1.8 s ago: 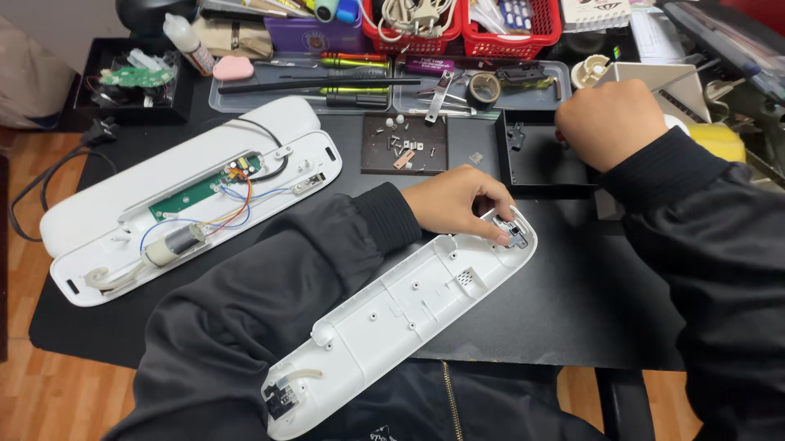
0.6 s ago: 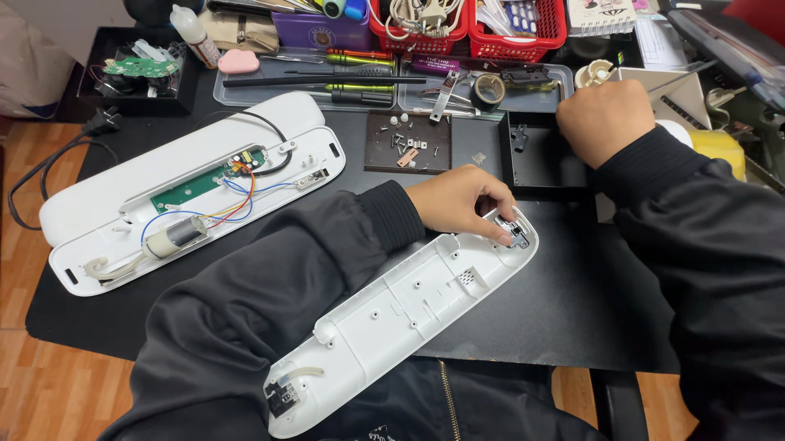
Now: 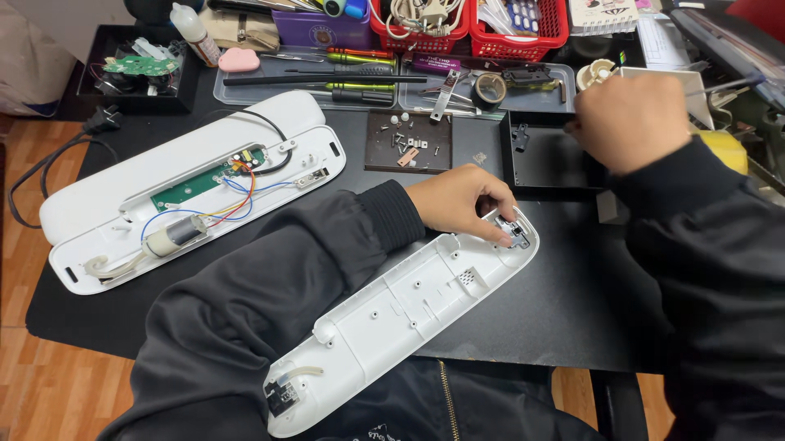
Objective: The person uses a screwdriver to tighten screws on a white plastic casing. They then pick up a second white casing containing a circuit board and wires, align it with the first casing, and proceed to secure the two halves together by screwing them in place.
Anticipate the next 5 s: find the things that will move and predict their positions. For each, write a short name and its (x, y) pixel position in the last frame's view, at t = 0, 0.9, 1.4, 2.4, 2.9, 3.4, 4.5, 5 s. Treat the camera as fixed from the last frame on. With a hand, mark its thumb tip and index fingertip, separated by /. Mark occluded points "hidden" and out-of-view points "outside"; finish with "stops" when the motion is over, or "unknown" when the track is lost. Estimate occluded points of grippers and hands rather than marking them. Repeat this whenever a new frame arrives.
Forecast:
red-handled screwdriver: (693, 93) (714, 90) (726, 81) (567, 182) (537, 210) (547, 219) stops
left hand: (509, 244)/(511, 226) (506, 237)/(504, 212) (504, 234)/(498, 209) (496, 229)/(494, 200) (506, 234)/(488, 211) (492, 216)/(492, 234) (516, 217)/(512, 215) (515, 216)/(506, 225)
right hand: (578, 121)/(601, 118) (648, 58)/(654, 63) (655, 55)/(661, 53) (551, 196)/(537, 179) (536, 213)/(543, 208) (548, 223)/(544, 219) (544, 220)/(552, 212) (542, 223)/(550, 213)

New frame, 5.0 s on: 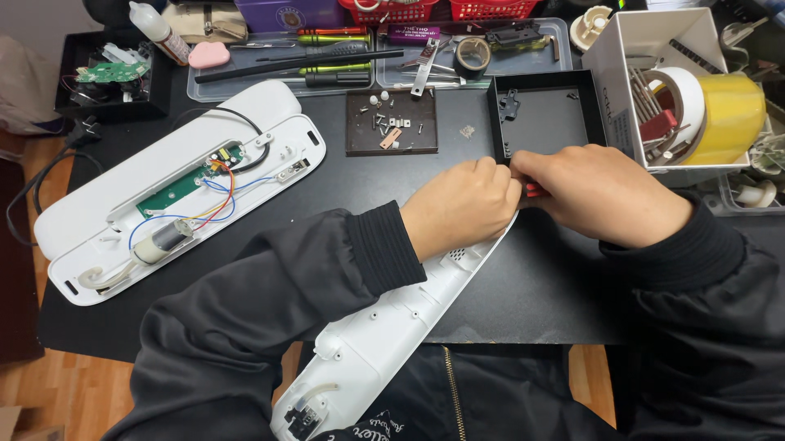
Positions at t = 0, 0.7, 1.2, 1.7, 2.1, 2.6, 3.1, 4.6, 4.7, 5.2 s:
red-handled screwdriver: (535, 189) (533, 190) (533, 191) (532, 189) (535, 193) (536, 191) (540, 242) (591, 150) (580, 154) (520, 184)
small black plastic bracket: hidden (503, 205) (505, 204) (506, 202) (521, 232) (541, 273) hidden (522, 143) (518, 155) (497, 196)
left hand: (502, 190)/(494, 201) (499, 207)/(492, 188) (495, 204)/(491, 190) (494, 204)/(490, 188) (509, 190)/(506, 198) (475, 182)/(481, 174) (462, 204)/(470, 186) (518, 159)/(513, 143) (513, 159)/(502, 154) (476, 185)/(468, 185)
right hand: (532, 195)/(540, 184) (530, 199)/(538, 186) (525, 200)/(538, 185) (525, 200)/(540, 182) (525, 198)/(533, 180) (527, 207)/(525, 193) (537, 281)/(555, 246) (541, 137)/(528, 124) (533, 146)/(519, 135) (517, 185)/(488, 178)

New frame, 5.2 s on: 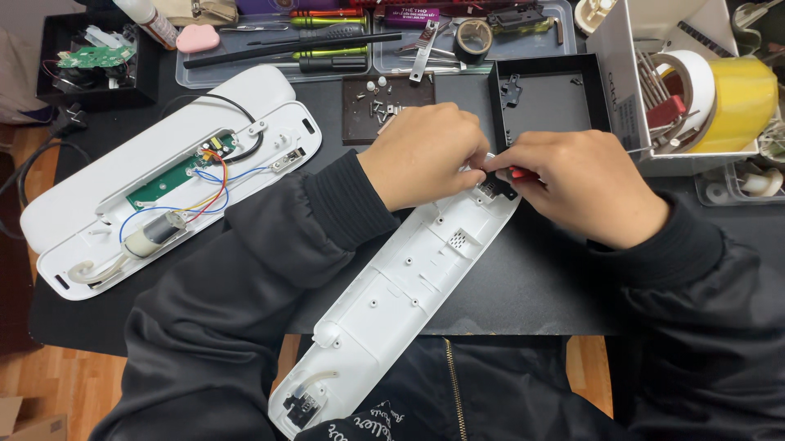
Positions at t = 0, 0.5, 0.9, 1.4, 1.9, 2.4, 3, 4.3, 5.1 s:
red-handled screwdriver: (522, 173) (517, 172) (524, 169) (540, 182) (542, 184) (540, 181) (540, 178) (549, 166) (561, 153)
small black plastic bracket: (499, 185) (493, 187) (496, 187) (496, 186) (492, 185) (492, 185) (492, 182) (500, 167) (514, 148)
left hand: (478, 173)/(469, 173) (460, 174)/(469, 173) (466, 182)/(450, 179) (462, 170)/(460, 174) (464, 173)/(459, 175) (468, 177)/(460, 176) (463, 173)/(461, 175) (496, 122)/(488, 144) (495, 161)/(515, 149)
right hand: (519, 174)/(489, 166) (508, 174)/(493, 167) (513, 173)/(504, 170) (510, 208)/(522, 183) (522, 194)/(522, 189) (523, 195)/(522, 184) (516, 199)/(522, 181) (518, 176)/(525, 165) (523, 158)/(531, 147)

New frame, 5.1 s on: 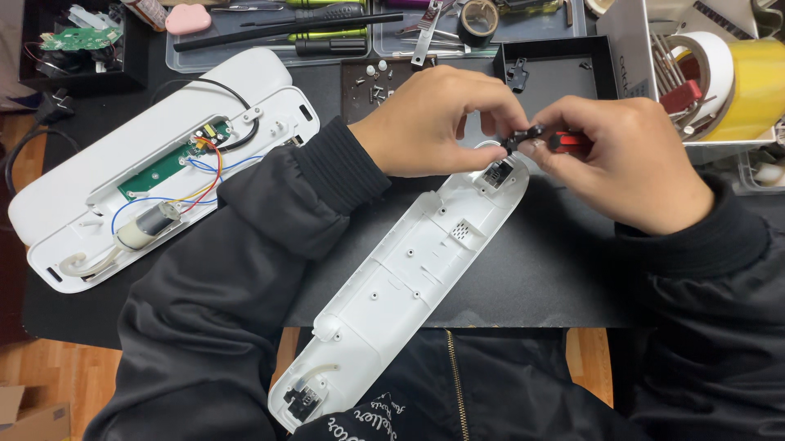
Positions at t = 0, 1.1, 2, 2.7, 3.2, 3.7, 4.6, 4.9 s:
red-handled screwdriver: (569, 142) (548, 171) (542, 173) (541, 174) stops
small black plastic bracket: (520, 137) (507, 177) (498, 175) stops
left hand: (500, 151)/(522, 138) (463, 152)/(477, 175) (485, 152)/(487, 164) (480, 157)/(498, 162) (479, 161)/(482, 177) (480, 158)/(479, 177) (479, 159)/(469, 176) (473, 149)/(500, 132)
right hand: (529, 147)/(537, 136) (531, 187)/(524, 173) (534, 182)/(536, 176) (533, 184)/(534, 178) (524, 189)/(530, 179) (524, 186)/(521, 184) (526, 186)/(514, 183) (518, 191)/(527, 163)

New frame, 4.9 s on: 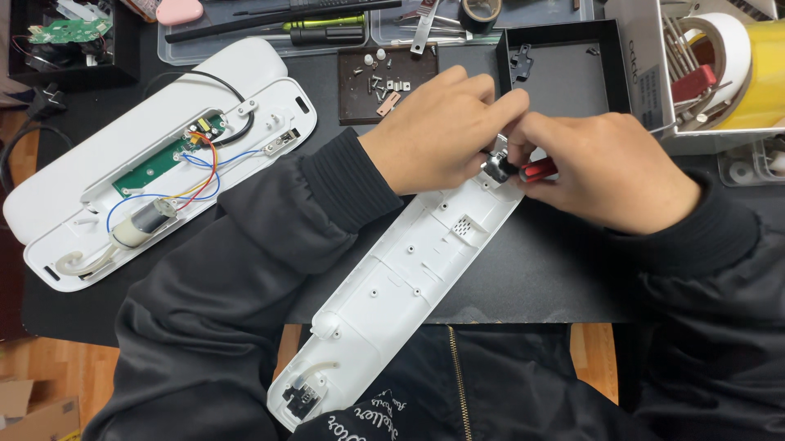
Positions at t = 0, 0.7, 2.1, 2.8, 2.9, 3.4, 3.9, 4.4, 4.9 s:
red-handled screwdriver: (540, 169) (541, 168) (563, 149) (532, 192) (522, 194) (529, 172) (532, 176) (563, 181) (649, 155)
small black plastic bracket: (499, 167) (502, 167) (513, 173) (499, 176) (497, 177) (500, 173) (502, 171) (510, 150) (551, 122)
left hand: (474, 141)/(502, 123) (481, 154)/(479, 159) (505, 192)/(489, 170) (472, 153)/(470, 174) (478, 151)/(470, 177) (473, 157)/(488, 160) (478, 162)/(492, 155) (495, 146)/(510, 143) (531, 137)/(549, 113)
right hand: (521, 184)/(530, 155) (537, 172)/(527, 169) (546, 139)/(542, 132) (543, 179)/(541, 186) (548, 176)/(540, 192) (516, 191)/(520, 161) (536, 186)/(536, 169) (546, 161)/(557, 163) (620, 111)/(635, 121)

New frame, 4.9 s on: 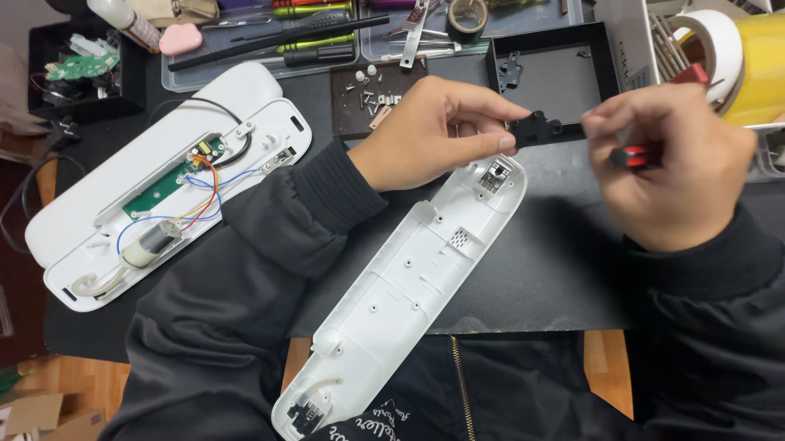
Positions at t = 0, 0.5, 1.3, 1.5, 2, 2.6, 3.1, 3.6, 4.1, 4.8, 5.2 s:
long white plastic casing cover: (400, 294) (400, 294) (400, 294) (400, 294) (400, 294) (400, 294) (400, 294) (393, 288) (418, 250) (430, 279) (423, 284)
red-handled screwdriver: (635, 157) (707, 142) (703, 146) (723, 140) (725, 134) (719, 138) (658, 158) (581, 179) (588, 177) (565, 173) (545, 183)
small black plastic bracket: (534, 129) (531, 161) (558, 60) (558, 81) (589, 75) (586, 61) (578, 59) stops
left hand: (513, 145)/(530, 120) (519, 185)/(532, 143) (508, 39)/(550, 50) (559, 51)/(565, 49) (566, 64)/(559, 80) (554, 65)/(553, 80) (540, 126)/(548, 91) (408, 226)/(389, 213) (421, 188)/(411, 181) (443, 219)/(448, 209) (473, 239)/(459, 198)
right hand: (604, 113)/(619, 123) (663, 92)/(686, 97) (677, 103)/(678, 102) (685, 80)/(696, 95) (697, 77)/(698, 91) (695, 90)/(693, 88) (628, 125)/(628, 115) (554, 154)/(550, 151) (557, 147)/(563, 127) (522, 173)/(536, 144) (513, 188)/(517, 159)

